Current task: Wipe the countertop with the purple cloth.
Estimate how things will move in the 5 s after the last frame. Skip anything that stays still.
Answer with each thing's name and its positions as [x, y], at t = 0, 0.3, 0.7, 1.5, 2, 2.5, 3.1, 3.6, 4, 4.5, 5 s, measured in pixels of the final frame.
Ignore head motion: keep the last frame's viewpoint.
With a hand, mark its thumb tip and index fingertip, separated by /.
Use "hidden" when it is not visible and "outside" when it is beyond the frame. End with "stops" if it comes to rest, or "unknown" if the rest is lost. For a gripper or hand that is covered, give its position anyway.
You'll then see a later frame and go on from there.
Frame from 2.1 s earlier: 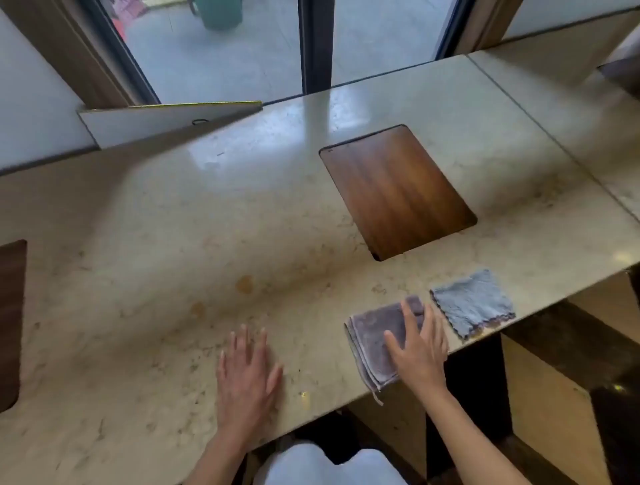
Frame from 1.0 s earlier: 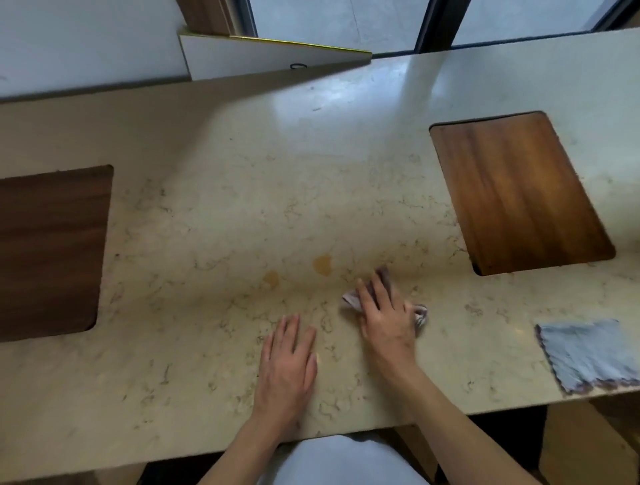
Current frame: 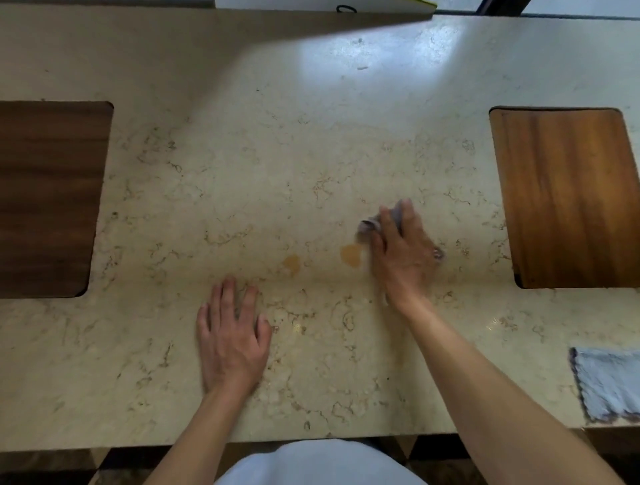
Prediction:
purple cloth: [394, 232] [352, 302] [355, 288] [343, 338] [393, 241] [380, 252] [333, 273] [335, 274] [298, 230] [364, 240] [341, 301]
left hand: [258, 315]/[245, 288] [259, 314]/[245, 287] [260, 314]/[244, 287] [259, 314]/[243, 285] [259, 314]/[243, 285] [259, 314]/[244, 285] [260, 315]/[246, 286] [252, 317]/[234, 286] [228, 316]/[204, 291] [196, 316]/[184, 293] [177, 302]/[162, 278]
right hand: [371, 229]/[381, 205] [340, 311]/[332, 288] [330, 293]/[335, 264] [339, 357]/[323, 331] [378, 252]/[389, 228] [364, 263]/[357, 235] [300, 286]/[307, 265] [314, 280]/[317, 259] [280, 229]/[282, 218] [347, 235]/[353, 224] [326, 313]/[322, 293]

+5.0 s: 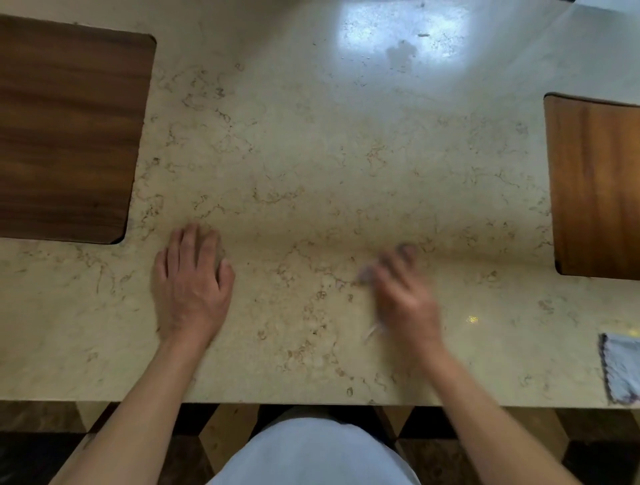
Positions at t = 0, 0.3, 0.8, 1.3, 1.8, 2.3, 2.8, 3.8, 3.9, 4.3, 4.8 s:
purple cloth: [392, 272] [333, 206] [437, 259] [272, 313] [261, 313] [448, 340] [288, 295] [448, 226] [447, 181] [275, 276] [343, 299]
left hand: [221, 260]/[205, 233] [220, 259]/[206, 234] [208, 260]/[201, 236] [226, 262]/[212, 233] [225, 264]/[214, 232] [248, 276]/[243, 238] [247, 261]/[239, 236] [250, 263]/[236, 230] [248, 260]/[234, 229] [240, 249]/[227, 225] [257, 269]/[244, 233]
right hand: [375, 283]/[373, 262] [315, 211]/[310, 194] [428, 257]/[437, 241] [266, 324]/[257, 309] [234, 324]/[241, 304] [445, 335]/[457, 314] [281, 304]/[272, 291] [435, 234]/[438, 209] [447, 177]/[442, 166] [276, 292]/[257, 279] [323, 314]/[335, 276]

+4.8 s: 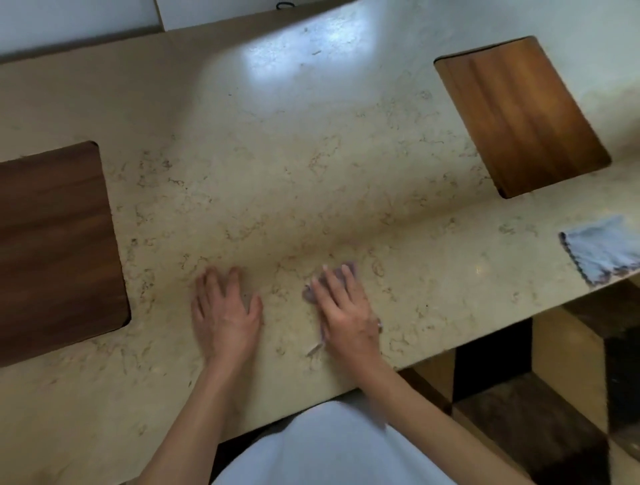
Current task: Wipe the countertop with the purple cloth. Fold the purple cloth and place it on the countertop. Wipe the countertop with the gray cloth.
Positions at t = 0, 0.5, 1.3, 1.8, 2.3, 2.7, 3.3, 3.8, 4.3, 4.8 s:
purple cloth: [336, 292] [330, 321] [318, 338] [394, 340] [538, 337] [545, 286] [517, 268] [527, 274] stops
gray cloth with scalloped edge: [602, 249] [602, 249] [602, 249] [602, 249] [602, 249] [602, 249] [602, 249] [579, 253] [576, 254] [555, 219]
left hand: [254, 297]/[231, 272] [311, 304]/[299, 292] [297, 322]/[284, 325] [358, 330]/[363, 328] [494, 321]/[510, 322] [519, 266]/[526, 266] [519, 278]/[497, 247] [515, 272]/[489, 242] [584, 227]/[575, 227] [568, 223]/[569, 219]
right hand: [324, 312]/[321, 276] [345, 306]/[350, 301] [343, 311]/[317, 324] [445, 338]/[437, 326] [604, 329]/[588, 325] [582, 266]/[581, 264] [564, 276]/[585, 279] [621, 238]/[628, 244] [618, 217]/[635, 214] [623, 185]/[625, 183]

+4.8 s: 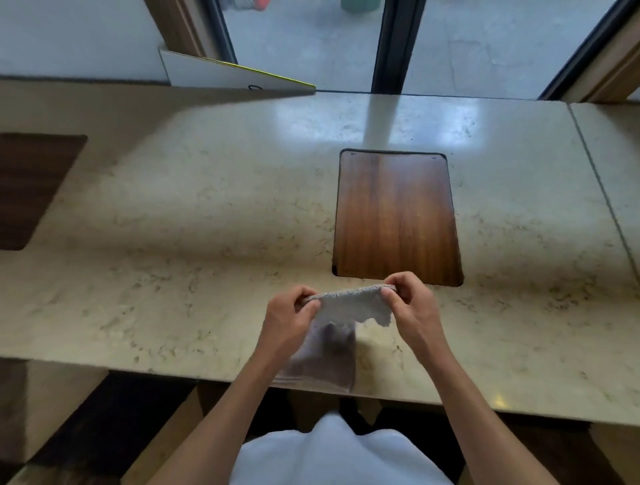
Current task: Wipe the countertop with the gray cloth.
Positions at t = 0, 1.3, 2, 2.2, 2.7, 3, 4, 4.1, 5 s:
gray cloth with scalloped edge: [349, 305] [227, 320] [192, 335] [238, 332] [227, 327] [217, 325] [224, 305] [236, 291] [265, 245]
left hand: [317, 301]/[320, 299] [156, 297]/[161, 297] [63, 290]/[73, 274] [58, 286]/[59, 263] [53, 283]/[57, 263] [53, 284]/[56, 264] [61, 282]/[63, 261] [81, 278]/[85, 256] [164, 260]/[155, 232]
right hand: [382, 288]/[380, 286] [209, 313]/[233, 288] [151, 333]/[172, 310] [221, 337]/[231, 307] [199, 324]/[219, 310] [188, 325]/[211, 308] [202, 306]/[210, 288] [218, 295]/[224, 274] [245, 234]/[257, 227]

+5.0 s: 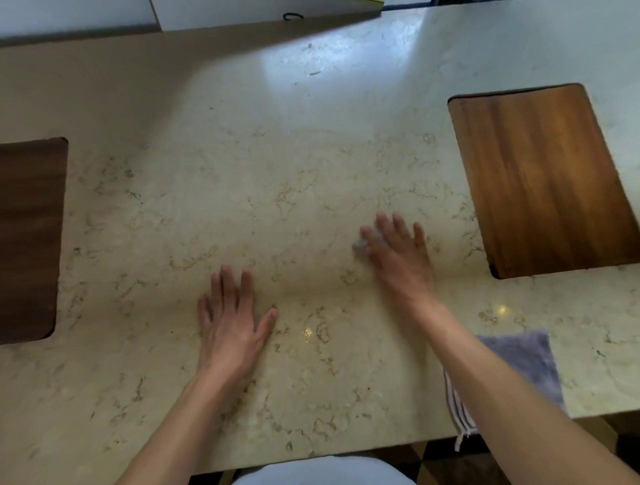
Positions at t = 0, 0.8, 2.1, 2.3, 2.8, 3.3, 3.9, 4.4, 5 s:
gray cloth with scalloped edge: [374, 249] [325, 258] [426, 270] [383, 219] [417, 226] [258, 287] [128, 329] [108, 243] [124, 354]
left hand: [271, 308]/[239, 270] [272, 306]/[240, 270] [272, 305]/[238, 268] [273, 305]/[240, 267] [195, 300]/[168, 265] [128, 316]/[122, 292] [97, 326]/[94, 303] [73, 337]/[69, 308] [80, 345]/[82, 315]
right hand: [366, 248]/[365, 230] [309, 262]/[320, 232] [417, 275]/[428, 258] [381, 216]/[395, 197] [413, 223]/[426, 212] [256, 288]/[253, 258] [123, 335]/[119, 307] [100, 243]/[102, 216] [127, 355]/[109, 328]

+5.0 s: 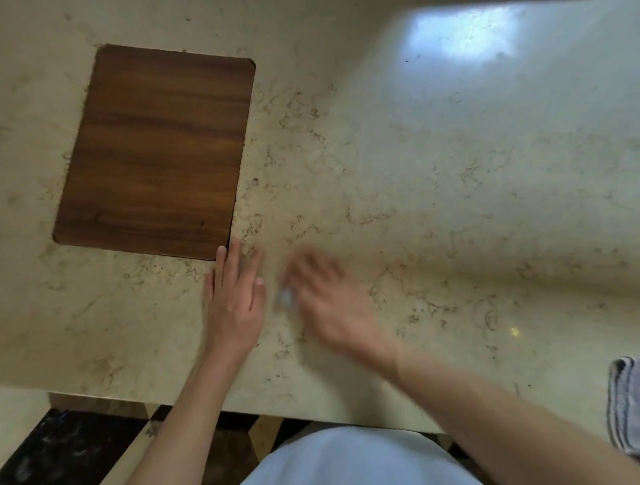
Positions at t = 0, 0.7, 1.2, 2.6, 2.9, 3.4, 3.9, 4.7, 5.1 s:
gray cloth with scalloped edge: [298, 294] [390, 227] [437, 214] [582, 271] [507, 292] [407, 271] [460, 295] [379, 379] [396, 391]
left hand: [259, 276]/[256, 246] [324, 268]/[311, 237] [361, 265]/[344, 232] [474, 283]/[468, 242] [436, 290]/[423, 251] [350, 310]/[329, 275] [321, 345]/[309, 301] [323, 347]/[311, 301] [386, 374]/[377, 348]
right hand: [300, 296]/[286, 265] [386, 229]/[378, 199] [433, 219]/[424, 192] [575, 275]/[575, 243] [511, 296]/[512, 267] [413, 274]/[415, 245] [460, 307]/[481, 279] [375, 388]/[386, 346] [429, 379]/[427, 368]

